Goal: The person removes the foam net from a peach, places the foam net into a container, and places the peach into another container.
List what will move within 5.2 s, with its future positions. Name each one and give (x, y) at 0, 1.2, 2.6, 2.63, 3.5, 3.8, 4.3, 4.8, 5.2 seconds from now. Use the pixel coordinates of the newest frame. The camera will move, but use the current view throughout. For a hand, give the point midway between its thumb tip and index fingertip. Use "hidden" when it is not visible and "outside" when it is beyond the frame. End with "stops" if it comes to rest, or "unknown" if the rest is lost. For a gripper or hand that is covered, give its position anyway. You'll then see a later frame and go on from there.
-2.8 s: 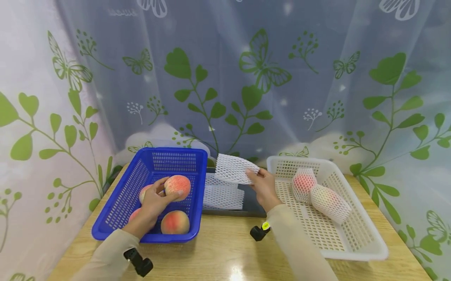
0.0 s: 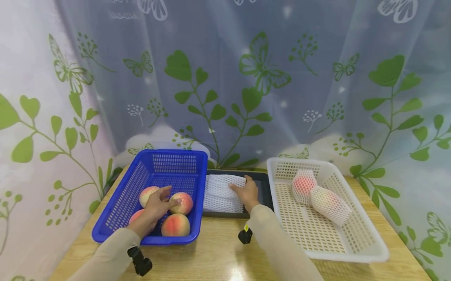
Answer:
pale yellow peach: (326, 201) (326, 201) (326, 201) (326, 201) (320, 198) (320, 198) (320, 198) (324, 195) (328, 189)
white foam net: (330, 205) (330, 205) (330, 205) (330, 205) (321, 199) (321, 199) (321, 199) (324, 195) (327, 190)
left hand: (178, 191) (217, 185) (272, 213) (273, 214) (277, 217) stops
right hand: (238, 177) (264, 162) (325, 182) (324, 183) (314, 194) (313, 195) (314, 194) (317, 190) (319, 185)

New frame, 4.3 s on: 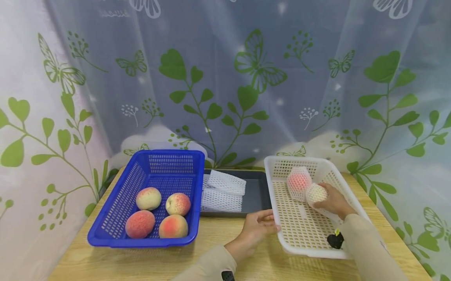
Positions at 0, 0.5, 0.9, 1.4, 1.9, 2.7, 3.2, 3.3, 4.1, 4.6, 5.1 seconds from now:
pale yellow peach: (318, 196) (321, 192) (326, 187) (313, 184) (296, 186) (266, 196) (249, 204) (248, 204) (241, 212) (236, 221) (233, 226)
white foam net: (319, 197) (321, 193) (325, 188) (312, 184) (295, 186) (264, 196) (249, 204) (247, 204) (241, 213) (234, 221) (232, 226)
left hand: (275, 216) (275, 216) (275, 216) (275, 216) (271, 214) (250, 194) (243, 194) (240, 194) (234, 203) (227, 211) (228, 216)
right hand: (312, 191) (315, 187) (317, 182) (305, 178) (288, 182) (260, 192) (245, 199) (244, 199) (241, 206) (236, 215) (233, 221)

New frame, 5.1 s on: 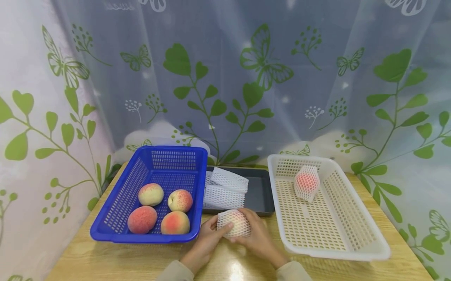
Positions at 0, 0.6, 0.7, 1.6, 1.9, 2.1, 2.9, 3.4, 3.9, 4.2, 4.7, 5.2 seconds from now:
left hand: (230, 213) (229, 214) (228, 213) (228, 206) (232, 199) (231, 192) (204, 177) (196, 180) (199, 181) (205, 182) (219, 186) (233, 201)
right hand: (235, 219) (237, 219) (238, 218) (241, 212) (243, 208) (249, 201) (273, 188) (281, 190) (278, 190) (272, 192) (258, 195) (242, 209)

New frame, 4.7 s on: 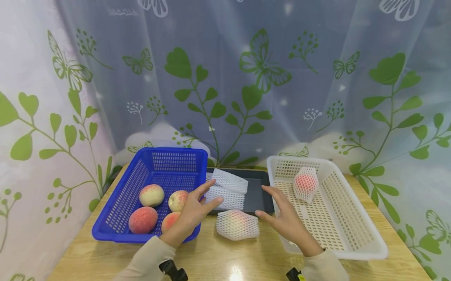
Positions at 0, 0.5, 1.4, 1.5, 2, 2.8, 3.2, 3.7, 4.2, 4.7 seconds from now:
pale yellow peach: (235, 225) (235, 225) (235, 223) (235, 223) (237, 221) (242, 211) (246, 207) (245, 209) (239, 209) (235, 205)
white foam net: (237, 225) (237, 225) (235, 223) (235, 223) (236, 221) (241, 211) (244, 207) stops
left hand: (219, 187) (233, 202) (230, 212) (230, 212) (230, 209) (230, 197) (223, 193) (230, 202) (230, 204) (227, 201)
right hand: (257, 196) (241, 210) (236, 219) (236, 219) (238, 216) (241, 208) (245, 203) (245, 205) (242, 205) (247, 200)

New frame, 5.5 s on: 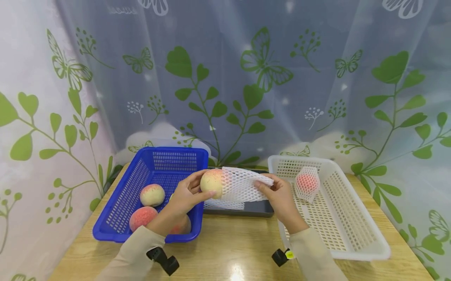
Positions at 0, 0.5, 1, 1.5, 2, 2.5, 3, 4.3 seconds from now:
pale yellow peach: (215, 183) (193, 169) (171, 163) (161, 165) (156, 172) (156, 178) stops
white foam net: (244, 185) (246, 174) (235, 173) (227, 185) (227, 189) stops
left hand: (213, 179) (191, 166) (172, 159) (162, 160) (157, 168) (159, 175) (158, 175) (159, 163)
right hand: (253, 178) (254, 170) (246, 170) (235, 184) (233, 189) (234, 189) (234, 188) (237, 178)

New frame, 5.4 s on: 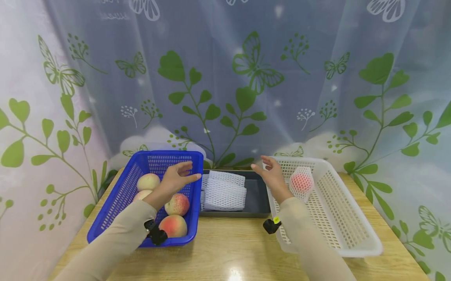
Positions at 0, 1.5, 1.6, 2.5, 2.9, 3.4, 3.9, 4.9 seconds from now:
red peach in foam net: (302, 183) (301, 182) (300, 181) (300, 181) (300, 180) (302, 180) (303, 174) (292, 171)
left hand: (197, 167) (270, 211) (271, 213) (272, 217) stops
right hand: (256, 159) (301, 178) (300, 179) (298, 179) (298, 178) (299, 177) (301, 171) (290, 168)

